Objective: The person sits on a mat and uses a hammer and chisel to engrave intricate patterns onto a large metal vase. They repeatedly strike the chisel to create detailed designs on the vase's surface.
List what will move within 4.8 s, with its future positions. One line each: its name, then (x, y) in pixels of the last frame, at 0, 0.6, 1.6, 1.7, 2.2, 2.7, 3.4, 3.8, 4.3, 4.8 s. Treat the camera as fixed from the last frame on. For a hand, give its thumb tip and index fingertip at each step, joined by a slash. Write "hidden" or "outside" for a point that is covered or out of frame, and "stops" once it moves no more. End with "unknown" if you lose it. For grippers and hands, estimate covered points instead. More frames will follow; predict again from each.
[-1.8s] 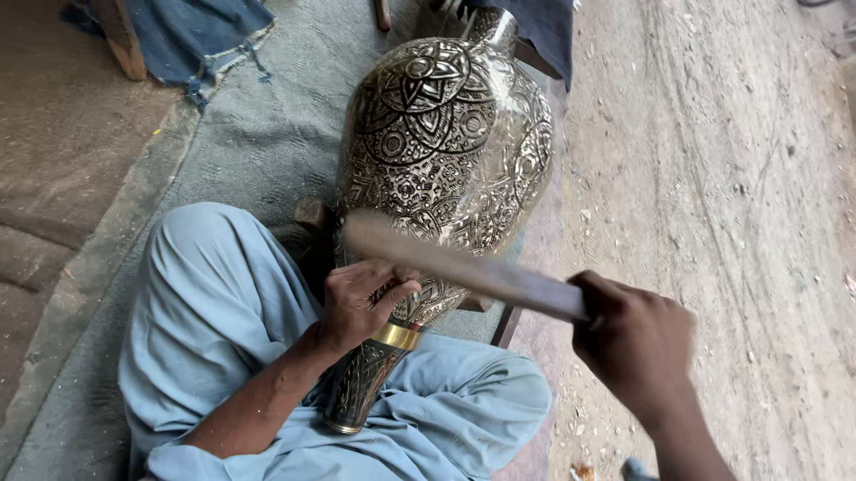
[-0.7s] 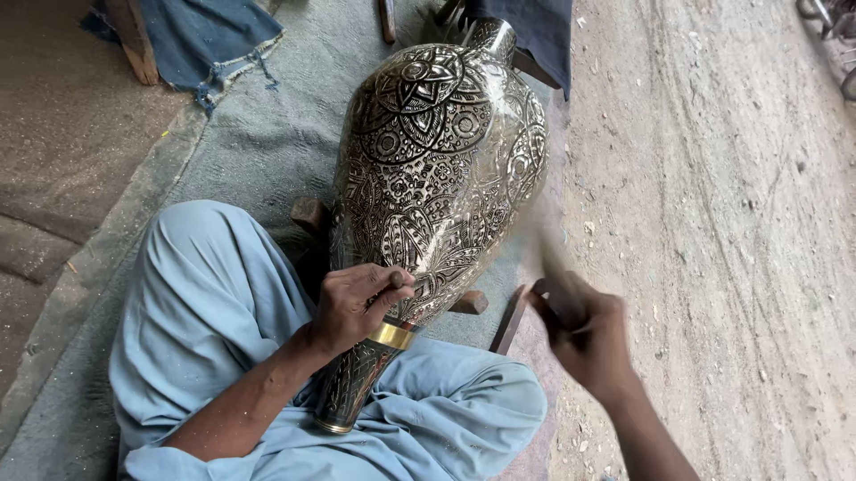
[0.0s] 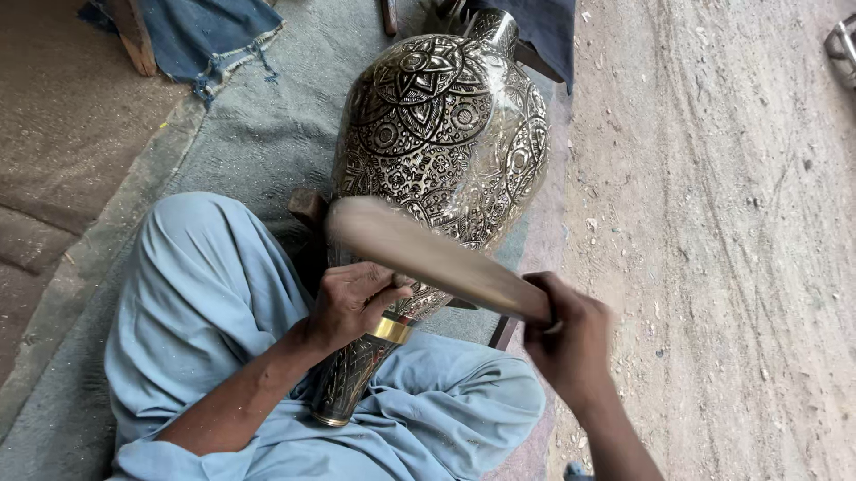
wooden mallet stick: (448, 265) (472, 302) (452, 321) (431, 311) (426, 295) (451, 330) (479, 309) (447, 363) (429, 352) (429, 374)
small metal chisel: (400, 282) hidden hidden hidden hidden hidden hidden (287, 108) (280, 113) (272, 119)
left hand: (406, 292)/(407, 276) (404, 294)/(398, 281) (402, 306)/(402, 293) (400, 307)/(403, 292) (389, 307)/(395, 296) (402, 311)/(403, 295) (349, 254)/(356, 250) (303, 106)/(304, 116) (336, 119)/(367, 138) (331, 118)/(345, 151)
right hand: (532, 318)/(527, 295) (540, 331)/(531, 306) (532, 345)/(526, 319) (539, 340)/(534, 324) (527, 345)/(516, 310) (525, 356)/(520, 321) (515, 356)/(519, 344) (395, 386)/(399, 403) (418, 326)/(427, 340) (421, 345)/(430, 357)

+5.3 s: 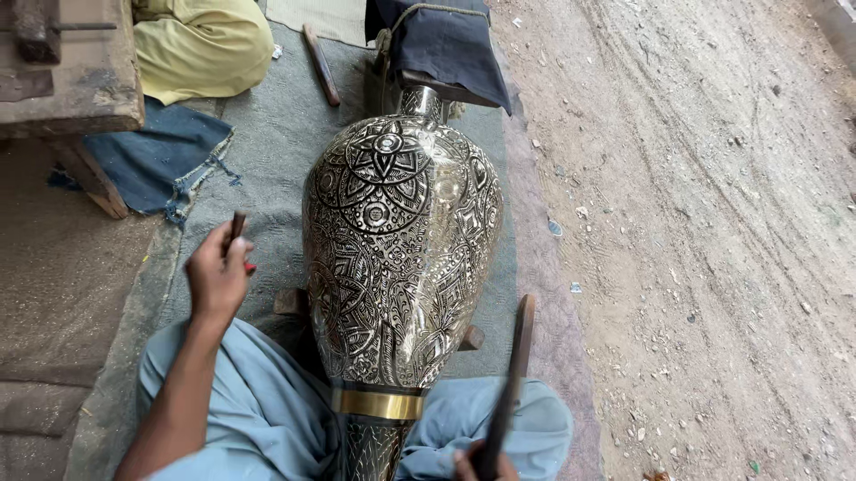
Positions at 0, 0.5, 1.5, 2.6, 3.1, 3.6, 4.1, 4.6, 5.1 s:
wooden mallet stick: (502, 421) (574, 455) (714, 275) (466, 281) (467, 289) (473, 291) (514, 314) (466, 315) (550, 284)
small metal chisel: (237, 231) (281, 338) (412, 295) (413, 306) (413, 308) (416, 310) (420, 320) (408, 325) (408, 324)
left hand: (243, 243)/(243, 227) (274, 320)/(273, 309) (421, 318)/(419, 288) (417, 324)/(416, 305) (419, 328)/(416, 309) (423, 331)/(418, 312) (424, 339)/(419, 323) (419, 338)/(415, 321) (418, 341)/(413, 317)
right hand: (459, 446)/(469, 457) (544, 427)/(549, 429) (562, 331)/(577, 329) (525, 333)/(520, 314) (537, 341)/(524, 311) (529, 339)/(524, 325) (534, 355)/(518, 330) (538, 354)/(526, 331) (535, 349)/(521, 323)

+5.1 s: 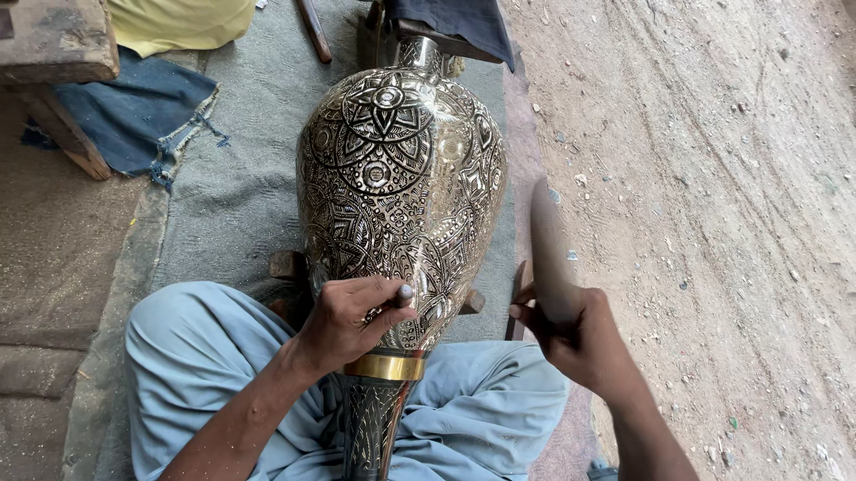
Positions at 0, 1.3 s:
wooden mallet stick: (552, 257) (463, 291)

